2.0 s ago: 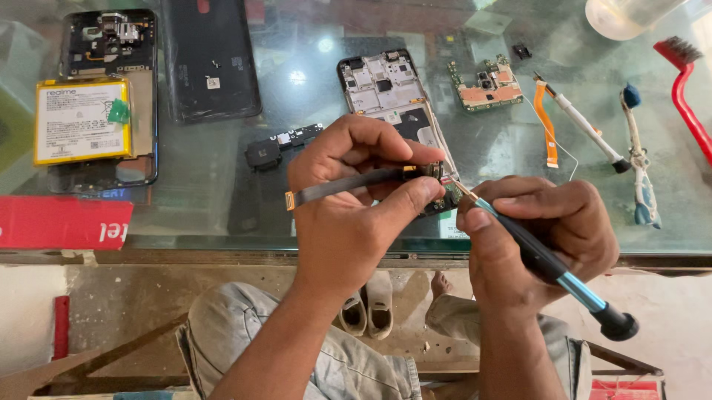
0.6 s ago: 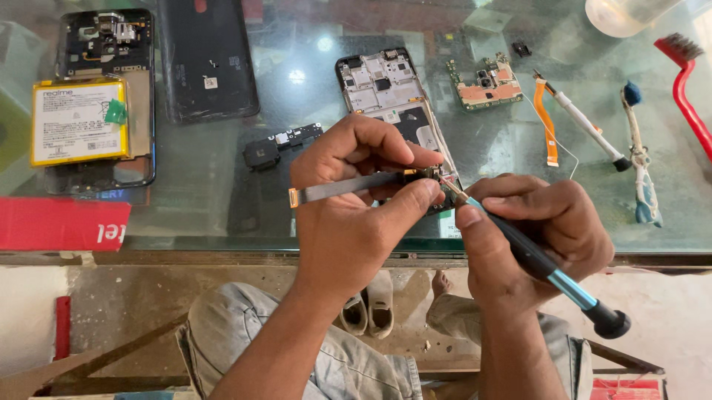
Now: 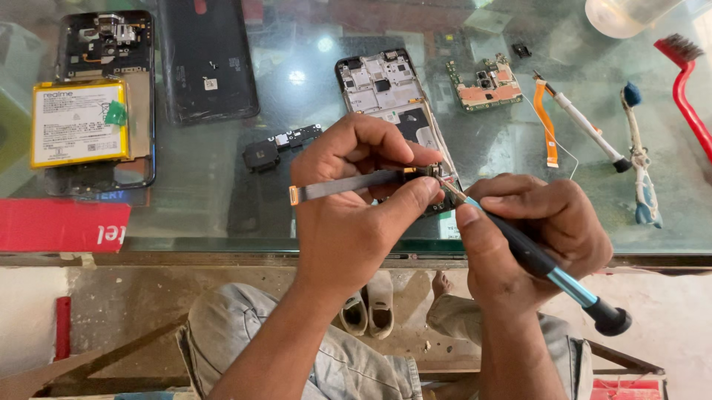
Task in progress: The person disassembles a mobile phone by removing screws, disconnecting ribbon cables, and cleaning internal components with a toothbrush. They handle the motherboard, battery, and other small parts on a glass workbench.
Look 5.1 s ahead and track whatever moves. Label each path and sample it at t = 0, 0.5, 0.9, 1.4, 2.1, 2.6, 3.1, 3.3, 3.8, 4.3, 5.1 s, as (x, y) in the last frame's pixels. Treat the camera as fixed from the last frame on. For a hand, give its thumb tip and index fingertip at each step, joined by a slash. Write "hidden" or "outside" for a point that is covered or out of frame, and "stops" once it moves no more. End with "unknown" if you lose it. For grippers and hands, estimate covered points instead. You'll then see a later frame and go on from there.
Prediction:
black and blue screwdriver: (536, 260) (532, 254) (540, 265) (556, 261) (562, 257) (569, 249) (556, 245) (552, 247) (548, 252) (550, 258) (554, 258)
black ribbon cable: (359, 181) (360, 180) (360, 180) (356, 177) (349, 167) (355, 172) (356, 173) (354, 172) (356, 170) (356, 172) (351, 164)
left hand: (429, 177)/(407, 157) (429, 176)/(409, 154) (427, 178)/(407, 156) (425, 179)/(406, 152) (423, 177)/(423, 155) (432, 185)/(428, 164) (433, 184)/(430, 167) (428, 183)/(428, 166) (428, 185)/(429, 167) (428, 182)/(428, 168) (430, 182)/(403, 177)
right hand: (469, 198)/(504, 213) (470, 197)/(507, 213) (475, 199)/(506, 216) (485, 201)/(518, 213) (505, 220)/(509, 188) (503, 214)/(527, 204) (489, 205)/(520, 208) (484, 205)/(519, 207) (484, 203)/(518, 211) (484, 205)/(519, 211) (488, 209)/(514, 216)

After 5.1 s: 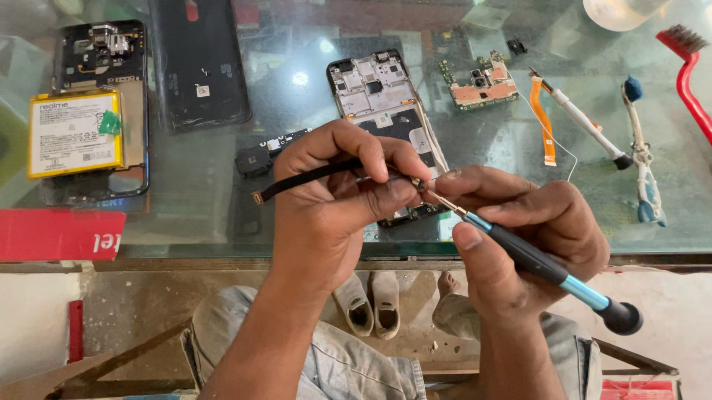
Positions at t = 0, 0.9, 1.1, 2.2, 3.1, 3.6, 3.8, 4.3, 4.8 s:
black and blue screwdriver: (536, 262) (530, 266) (540, 273) (433, 330) (497, 346) (654, 172) (663, 171) (657, 154) (657, 154)
black ribbon cable: (332, 169) (333, 172) (333, 169) (488, 117) (514, 127) stops
left hand: (409, 186)/(380, 181) (411, 192)/(381, 186) (410, 188)/(378, 184) (509, 184)/(487, 155) unknown
right hand: (467, 213)/(497, 219) (465, 217)/(486, 221) (467, 228)/(490, 226) (426, 349)/(420, 328) (491, 354)/(497, 334) (661, 214)/(666, 208) (664, 215)/(666, 209) (646, 212)/(684, 189) (633, 168)/(644, 149)

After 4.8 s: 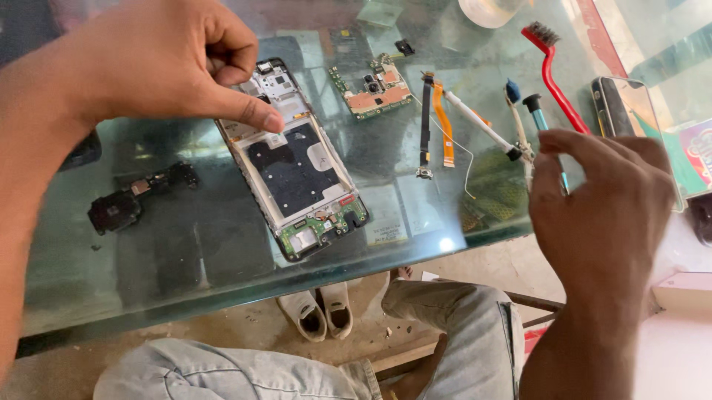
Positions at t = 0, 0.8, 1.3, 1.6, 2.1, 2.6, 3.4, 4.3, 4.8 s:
white and blue toothbrush: (523, 142) (616, 189) (398, 292) (381, 330) (397, 332) (398, 322) (416, 307) (410, 287) (377, 308)
left hand: (273, 131)/(188, 86) (272, 143)/(202, 103) (274, 150)/(209, 113) (273, 152)/(212, 118) (281, 152)/(220, 120) (282, 152)/(224, 118) (269, 152)/(212, 103) (272, 147)/(209, 98) (267, 149)/(205, 97)
right hand: (535, 156)/(542, 137) (565, 256)/(557, 228) (409, 339)/(413, 301) (425, 344)/(431, 319) (430, 344)/(431, 339) (416, 337)/(420, 321) (420, 349)/(414, 340) (412, 334)/(412, 300) (402, 335)/(404, 325)

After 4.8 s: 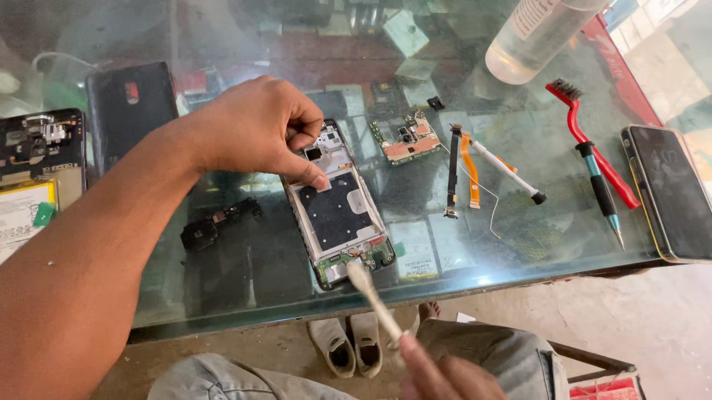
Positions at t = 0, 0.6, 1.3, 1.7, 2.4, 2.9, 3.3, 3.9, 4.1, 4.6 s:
white and blue toothbrush: (398, 338) (427, 318) (465, 320) (406, 350) (600, 230) (569, 169) (545, 171) stops
white screwdriver: (501, 167) (501, 167) (501, 167) (501, 167) (501, 167) (501, 167) (505, 159) (550, 125) (553, 193) (505, 286)
right hand: (421, 367)/(423, 356) (427, 362)/(432, 329) (458, 362)/(459, 333) (426, 368)/(428, 342) (589, 281)/(589, 263) (573, 208)/(569, 188) (525, 179)/(539, 173) (562, 162)/(572, 159) (561, 211)/(571, 212) (514, 267)/(514, 271)

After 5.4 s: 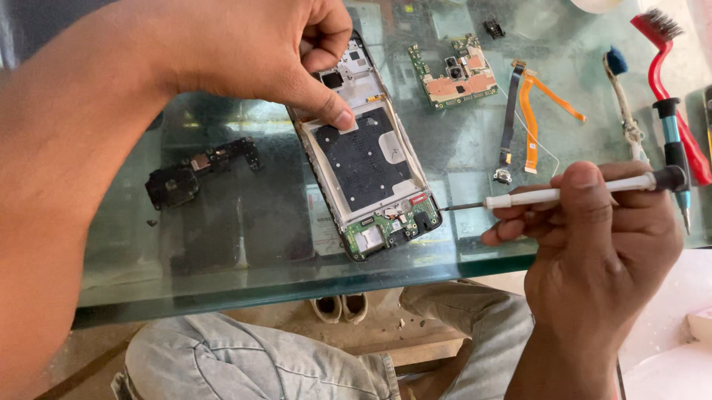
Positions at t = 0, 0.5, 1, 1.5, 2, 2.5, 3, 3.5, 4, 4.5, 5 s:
white screwdriver: (562, 193) (561, 194) (552, 187) (574, 216) (501, 200) (558, 213) (561, 195) (556, 171) stops
small green circuit board: (390, 223) (390, 223) (390, 223) (390, 223) (386, 228) (411, 224) (415, 208) (462, 163) (448, 155) (453, 153) (454, 159)
left hand: (344, 130)/(293, 73) (341, 131)/(293, 77) (342, 132)/(291, 75) (344, 134)/(295, 78) (342, 133)/(292, 82) (344, 133)/(295, 81) (352, 102)/(324, 71) (388, 217)/(406, 166) (424, 192)/(411, 169) (417, 175)/(420, 167) (425, 180)/(420, 172)
right hand: (591, 166)/(560, 199) (585, 172)/(553, 203) (582, 161)/(552, 192) (531, 246)/(546, 244) (431, 224)/(484, 242) (465, 205)/(525, 240) (472, 200)/(541, 238) (493, 188)/(554, 204) (490, 181)/(549, 202) stops

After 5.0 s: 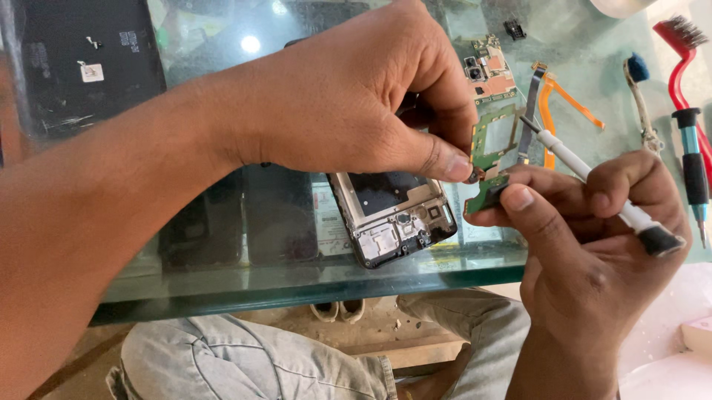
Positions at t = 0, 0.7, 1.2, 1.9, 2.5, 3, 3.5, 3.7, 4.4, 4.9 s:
white screwdriver: (595, 180) (595, 180) (591, 180) (589, 181) (584, 190) (585, 185) (583, 184) (579, 183) (594, 182) (595, 184)
small green circuit board: (491, 160) (489, 162) (485, 163) (472, 166) (472, 169) (474, 170) (474, 175) (473, 176) (466, 172) (458, 179)
left hand: (466, 182)/(460, 173) (458, 190)/(447, 178) (453, 184)/(447, 170) (461, 164)/(435, 152) (461, 162)/(435, 151) (464, 162)/(432, 158) (464, 165)/(426, 165) (464, 169)/(430, 166) (463, 133)/(448, 132) (469, 135)/(457, 130)
right hand: (531, 184)/(586, 209) (527, 188)/(592, 208) (525, 188)/(583, 212) (520, 190)/(580, 211) (508, 208)/(578, 228) (510, 203)/(578, 226) (511, 199)/(578, 218) (500, 202)/(570, 225) (505, 206)/(584, 218) (502, 213)/(582, 214)

